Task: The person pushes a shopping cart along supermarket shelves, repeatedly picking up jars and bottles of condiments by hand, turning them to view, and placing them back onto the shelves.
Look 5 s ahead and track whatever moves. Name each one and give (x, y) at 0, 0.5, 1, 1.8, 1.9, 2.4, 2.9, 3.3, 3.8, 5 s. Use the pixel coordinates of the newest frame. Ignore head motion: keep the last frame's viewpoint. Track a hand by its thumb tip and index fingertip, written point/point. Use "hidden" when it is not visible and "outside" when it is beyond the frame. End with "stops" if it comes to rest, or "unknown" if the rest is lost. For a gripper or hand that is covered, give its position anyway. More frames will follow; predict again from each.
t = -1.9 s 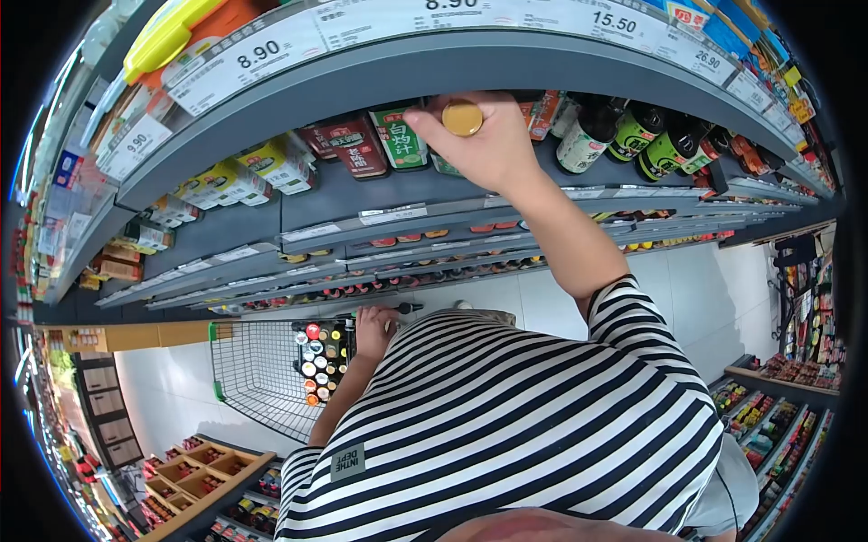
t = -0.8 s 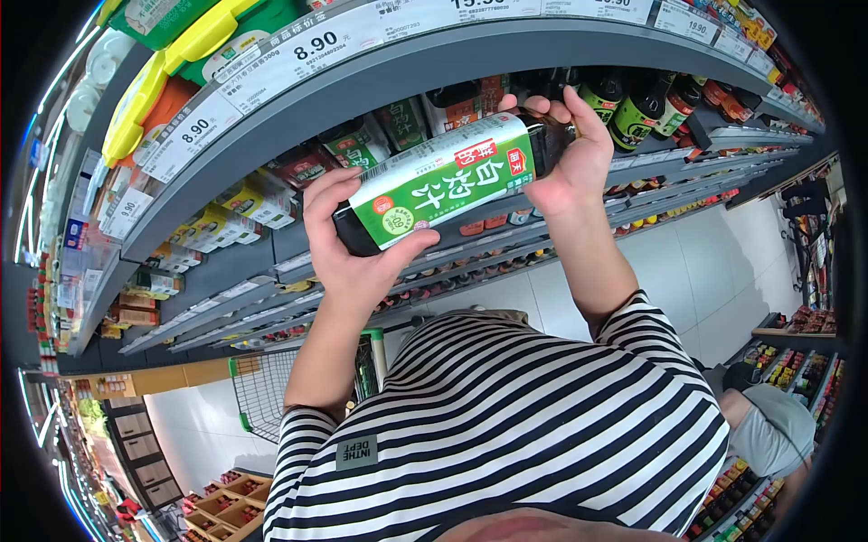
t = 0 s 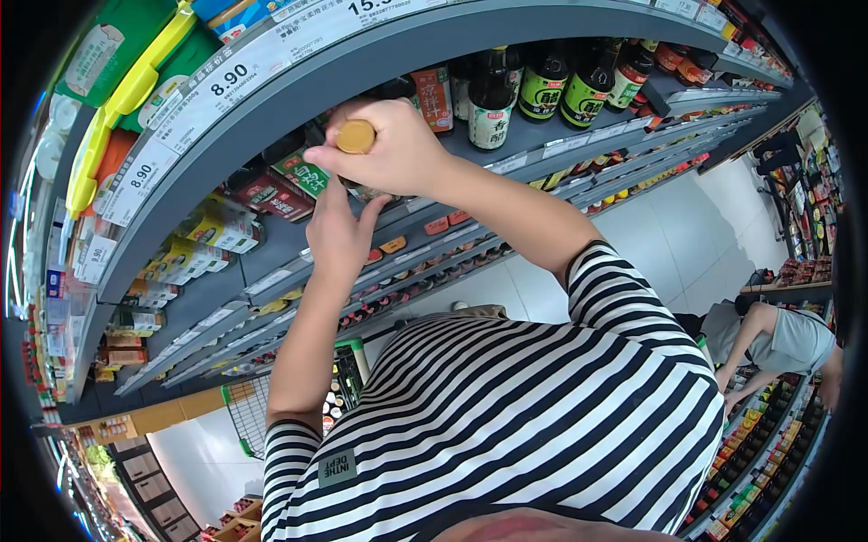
green-label sauce bottle with gold cap: (364, 169) (361, 169) (348, 155) stops
wire shopping cart with green trim: (258, 406) (258, 406) (258, 406) (258, 406) (258, 406) (292, 413) (297, 422) (295, 433) (284, 448) (279, 442)
left hand: (385, 200)/(342, 167) (371, 193)/(331, 165) (357, 183)/(347, 184) (370, 190)/(353, 175) (372, 194)/(355, 178) (381, 354)/(360, 339) (391, 393)/(366, 374) (387, 416)/(377, 415) (393, 459)/(390, 451) (365, 470)/(368, 460)
right hand: (315, 163)/(337, 149) (312, 142)/(310, 110) (306, 98)/(300, 82) (393, 152)/(426, 119) (392, 154)/(427, 123) (448, 204)/(455, 194) (404, 323)/(398, 314) (402, 349)/(379, 340) (382, 369)/(358, 370) (359, 400)/(338, 387)

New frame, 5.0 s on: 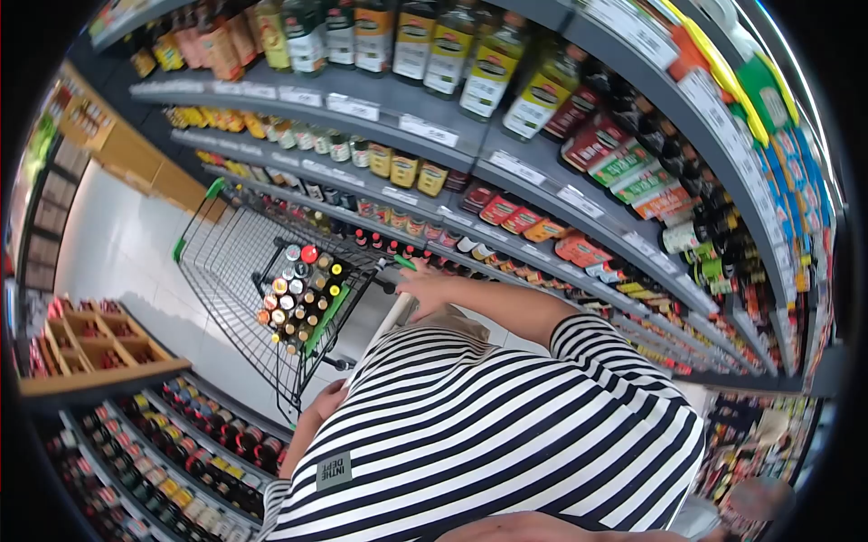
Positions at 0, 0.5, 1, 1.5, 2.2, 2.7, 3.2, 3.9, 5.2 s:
wire shopping cart with green trim: (278, 291) (288, 282) (292, 277) (279, 258) (276, 168) stops
dark vinegar bottle with maroon label: (597, 140) (597, 140) (597, 140) (597, 140) (592, 144) (596, 140) (593, 141) (589, 146) (610, 172)
left hand: (352, 389)/(350, 380) (351, 391)/(350, 383) (363, 367)/(357, 355) (383, 307)/(359, 270) (667, 243)/(692, 233) (691, 188)/(699, 230) (617, 74)/(649, 118) (570, 167)/(572, 144) (583, 168)/(596, 121)
right hand: (417, 320)/(401, 293) (416, 317)/(404, 290) (407, 305)/(393, 281) (591, 173)/(612, 156) (620, 116)/(632, 114) (621, 105)/(639, 94) (625, 113)/(633, 103) (613, 97)/(621, 90) (704, 198)/(689, 206)

